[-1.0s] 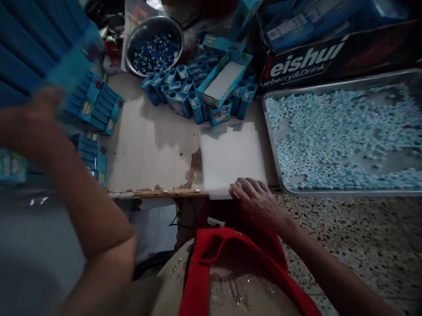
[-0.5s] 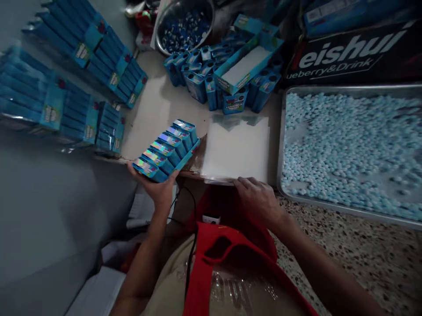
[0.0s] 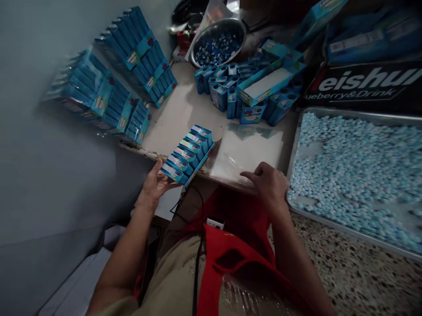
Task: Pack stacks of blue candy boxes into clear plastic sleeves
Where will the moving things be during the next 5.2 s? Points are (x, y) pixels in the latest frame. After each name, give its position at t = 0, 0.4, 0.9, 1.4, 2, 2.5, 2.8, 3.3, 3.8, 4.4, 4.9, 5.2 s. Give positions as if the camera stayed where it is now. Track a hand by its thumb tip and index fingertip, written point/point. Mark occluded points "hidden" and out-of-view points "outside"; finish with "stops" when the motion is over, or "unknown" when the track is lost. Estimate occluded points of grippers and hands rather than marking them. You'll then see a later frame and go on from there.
tray of blue candy boxes: (188, 155) (189, 155) (185, 174) (185, 178) (185, 175) (185, 175) (185, 175) (185, 175) (184, 175) (189, 177) (188, 182) (189, 181)
clear plastic sleeve: (243, 160) (246, 164) (259, 117) (212, 125) (203, 131) (197, 138) (197, 136) (191, 128) (192, 120) (197, 127) (192, 131) (192, 133)
left hand: (162, 158)/(173, 164) (173, 166)/(175, 166) (175, 194)/(179, 180) (168, 189)/(181, 180) (188, 137)/(188, 140) (181, 137)/(182, 145) (179, 146)/(180, 152) (174, 153)/(176, 153) (172, 163)/(172, 162) (176, 163)/(181, 163) (178, 168)/(179, 171) (177, 166)/(180, 167)
right hand: (243, 170)/(255, 177) (251, 160)/(247, 163) (236, 122)/(255, 138) (193, 133)/(194, 135) (192, 148)/(195, 142) (210, 145)/(213, 149) (212, 153)/(212, 156) (197, 156)/(199, 162) (197, 170)/(193, 168) (201, 167)/(198, 172) (204, 167)/(203, 169) (208, 166)/(208, 172)

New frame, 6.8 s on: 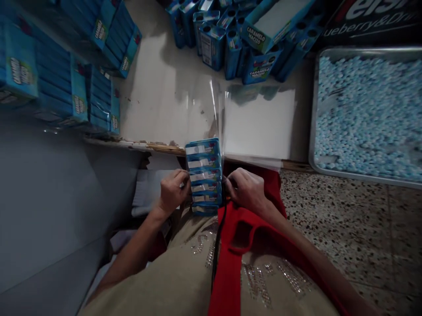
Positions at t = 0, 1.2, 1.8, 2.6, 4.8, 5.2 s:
tray of blue candy boxes: (204, 176) (206, 177) (203, 176) (201, 178) (193, 128) (194, 129)
clear plastic sleeve: (204, 136) (209, 141) (203, 140) (199, 150) (191, 122) (192, 126)
left hand: (190, 178)/(189, 183) (184, 181)/(189, 182) (184, 179)/(185, 176) (184, 197)/(185, 198) (195, 164)/(165, 136) (193, 161)/(172, 143)
right hand: (227, 176)/(229, 182) (219, 194)/(222, 195) (216, 188)/(224, 194) (222, 197)/(221, 198) (202, 162)/(205, 133) (206, 161)/(209, 137)

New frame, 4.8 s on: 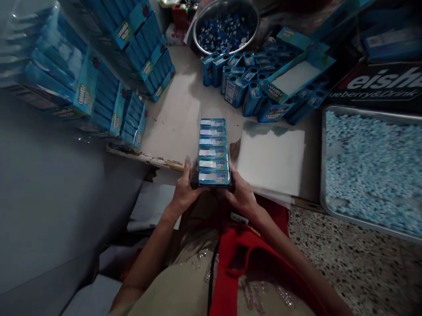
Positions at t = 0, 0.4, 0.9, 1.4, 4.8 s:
tray of blue candy boxes: (214, 152) (214, 152) (215, 152) (215, 153) outside
tray of blue candy boxes: (115, 18) (115, 18) (115, 18) (115, 18) (106, 5)
clear plastic sleeve: (214, 147) (214, 149) (215, 150) (216, 151) outside
left hand: (211, 187)/(187, 156) (209, 184)/(192, 163) (212, 183)/(195, 164) (221, 193)/(217, 175) (127, 37)/(99, 45)
right hand: (218, 185)/(226, 159) (223, 185)/(228, 163) (226, 186)/(228, 172) (223, 188)/(229, 168) (247, 152)/(248, 153)

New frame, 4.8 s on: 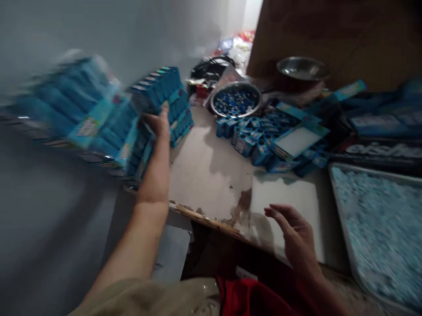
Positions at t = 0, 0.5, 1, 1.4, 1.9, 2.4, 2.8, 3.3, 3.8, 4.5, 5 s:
tray of blue candy boxes: (157, 91) (179, 124) (206, 165) (234, 206) (239, 223) (231, 238) stops
clear plastic sleeve: hidden hidden hidden hidden (316, 214) (268, 165) (229, 172) (231, 182) (234, 181) (232, 177) (230, 178)
right hand: (266, 208)/(266, 207) (292, 232)/(289, 224) (284, 254)/(275, 241) (295, 255)/(283, 253) (322, 213)/(344, 228) (243, 178)/(242, 178) (230, 184)/(228, 187) (238, 191)/(238, 191) (246, 200)/(247, 205) (250, 199)/(247, 201) (250, 208)/(246, 213)

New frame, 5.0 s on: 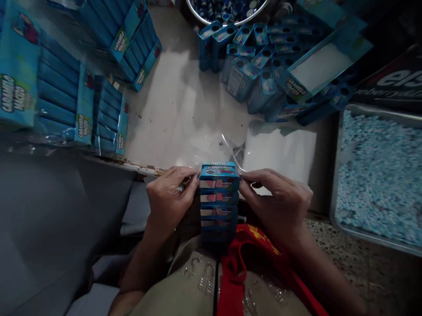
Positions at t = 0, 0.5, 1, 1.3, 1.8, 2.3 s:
tray of blue candy boxes: (219, 201) (218, 200) (219, 201) (227, 209) (230, 212) (235, 186)
clear plastic sleeve: (219, 136) (214, 117) (213, 138) (228, 157) (232, 207) (240, 189)
left hand: (197, 172)/(200, 174) (194, 185)/(192, 181) (197, 188)/(199, 190) (209, 206)/(205, 208) (220, 251)/(223, 248) (222, 225)/(205, 195)
right hand: (244, 176)/(238, 181) (243, 183)/(237, 182) (238, 187)/(236, 193) (246, 213)/(245, 218) (262, 262)/(259, 254) (236, 226)/(256, 198)

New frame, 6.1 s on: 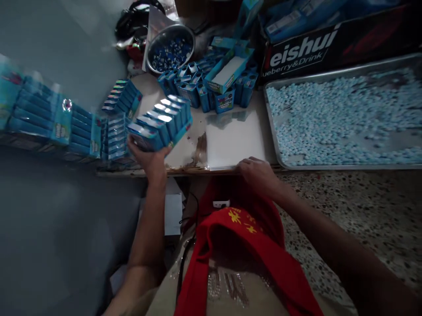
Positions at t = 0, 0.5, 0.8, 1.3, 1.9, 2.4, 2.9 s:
tray of blue candy boxes: (160, 123) (184, 159) (183, 159) (196, 182) (194, 178) stops
clear plastic sleeve: hidden hidden (230, 147) (202, 97) (188, 136) (194, 139) (173, 125)
left hand: (170, 145)/(130, 133) (160, 172)/(173, 169) (179, 177)/(184, 170) (192, 220)/(189, 184) (178, 144)/(181, 145) (183, 150)/(184, 153) (168, 155)/(168, 159)

